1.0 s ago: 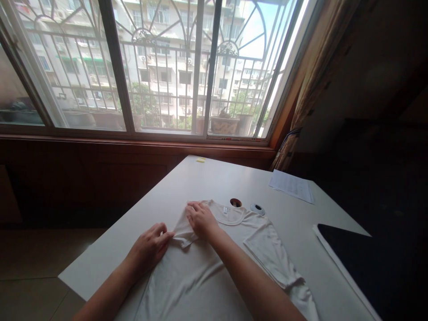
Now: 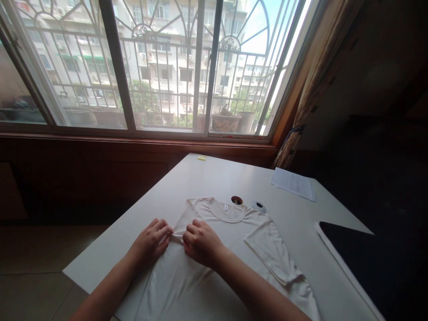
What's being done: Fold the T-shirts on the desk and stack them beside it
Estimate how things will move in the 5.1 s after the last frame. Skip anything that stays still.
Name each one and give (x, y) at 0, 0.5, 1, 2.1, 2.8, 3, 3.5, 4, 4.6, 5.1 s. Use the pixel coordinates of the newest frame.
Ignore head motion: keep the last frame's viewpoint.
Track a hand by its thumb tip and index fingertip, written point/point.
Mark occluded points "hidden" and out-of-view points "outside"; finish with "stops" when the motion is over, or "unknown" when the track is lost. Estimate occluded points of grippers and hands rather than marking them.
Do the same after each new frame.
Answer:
white T-shirt: (226, 267) (225, 268) (225, 267) (222, 271) (222, 271) (223, 271) (227, 267) (231, 258) (231, 255) (231, 252)
left hand: (168, 235)/(173, 237) (168, 235)/(173, 237) (166, 237)/(175, 236) (172, 241)/(183, 236) (197, 216)/(195, 205) (198, 215)/(196, 203) (203, 209)/(200, 198) unknown
right hand: (186, 242)/(187, 242) (185, 246)/(184, 244) (185, 228)/(183, 229) (244, 211)/(237, 205) (274, 221)/(272, 218) (272, 222)/(266, 216) (269, 230)/(269, 219) (269, 217)/(271, 208) unknown

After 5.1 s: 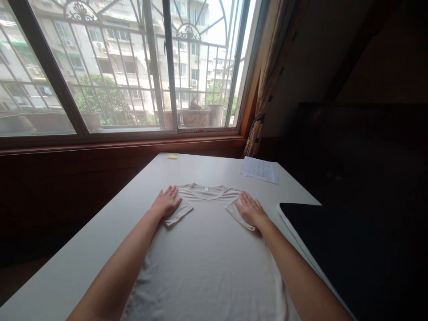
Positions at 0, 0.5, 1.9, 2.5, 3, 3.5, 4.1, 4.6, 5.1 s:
white T-shirt: (206, 251) (207, 252) (185, 251) (172, 250) (166, 253) (170, 254) (189, 255) (201, 252) (196, 250)
right hand: (236, 202)/(240, 193) (236, 202)/(240, 194) (206, 208)/(211, 196) (190, 204)/(195, 192) (188, 202)/(189, 190) (213, 316)/(207, 269) (241, 274)/(227, 241) (264, 311)/(261, 273) (270, 301)/(265, 266)

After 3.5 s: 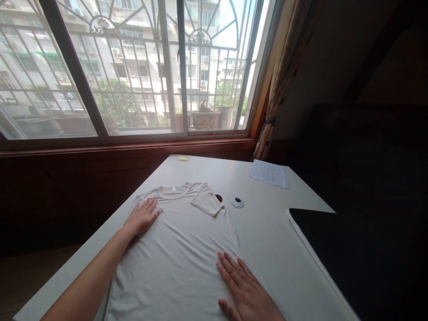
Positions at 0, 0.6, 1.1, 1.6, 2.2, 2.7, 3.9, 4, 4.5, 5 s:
white T-shirt: (182, 250) (200, 252) (211, 250) (206, 248) (202, 245) (197, 245) (208, 259) stops
left hand: (158, 211)/(157, 201) (159, 232)/(153, 219) (188, 202)/(190, 194) (182, 195)/(180, 188) (164, 194)/(159, 188) (163, 195)/(159, 187) unknown
right hand: (222, 308)/(217, 265) (249, 273)/(236, 242) (271, 309)/(269, 273) (277, 301)/(272, 267) (262, 239)/(255, 222) (237, 309)/(233, 269) outside/(288, 292) outside/(290, 295) outside/(293, 300) unknown

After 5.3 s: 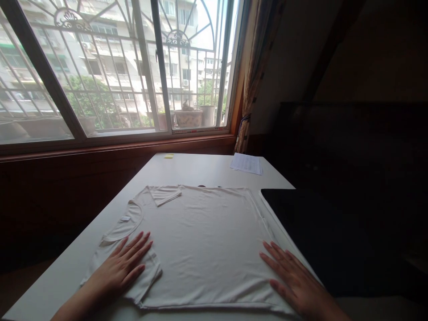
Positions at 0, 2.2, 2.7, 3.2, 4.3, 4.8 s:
white T-shirt: (195, 241) (201, 241) (204, 238) (208, 234) (206, 231) (203, 231)
left hand: (143, 267)/(152, 244) (91, 292)/(108, 280) unknown

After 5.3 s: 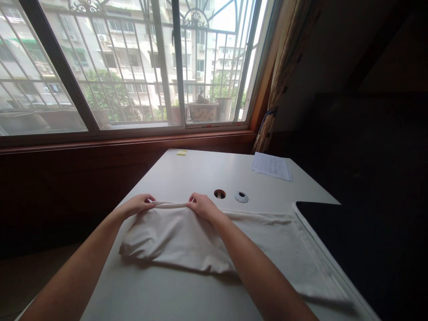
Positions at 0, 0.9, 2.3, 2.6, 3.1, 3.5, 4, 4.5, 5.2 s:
white T-shirt: (224, 244) (226, 244) (218, 238) (216, 238) (213, 234) (211, 235) (209, 250) (205, 247) (204, 247)
left hand: (157, 206)/(155, 205) (178, 206)/(180, 202) (175, 202)/(176, 199) (204, 207)/(206, 203) (202, 202)/(202, 203) (198, 203)/(197, 203) (192, 212)/(193, 210) (233, 236)/(236, 222) (205, 225)/(211, 212)
right hand: (189, 205)/(190, 204) (283, 227)/(290, 229) (288, 207)/(286, 203) (293, 203)/(292, 198) (280, 203)/(281, 196) (278, 206)/(280, 203) (290, 218)/(288, 214) (288, 221)/(286, 217) (270, 244)/(264, 224)

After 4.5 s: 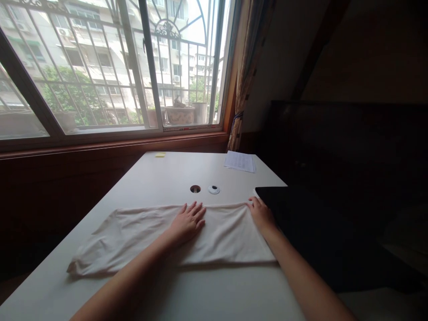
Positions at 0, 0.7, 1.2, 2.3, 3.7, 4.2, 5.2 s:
left hand: (205, 222)/(208, 210) (181, 217)/(187, 205) (194, 241)/(198, 225) (128, 217)/(129, 205) (90, 217)/(91, 212) (101, 219)/(101, 214) (129, 209)/(131, 206)
right hand: (250, 204)/(249, 201) (235, 224)/(231, 209) (211, 246)/(207, 225) (230, 236)/(228, 219) (244, 204)/(246, 197) (252, 210)/(252, 204) (256, 220)/(259, 220)

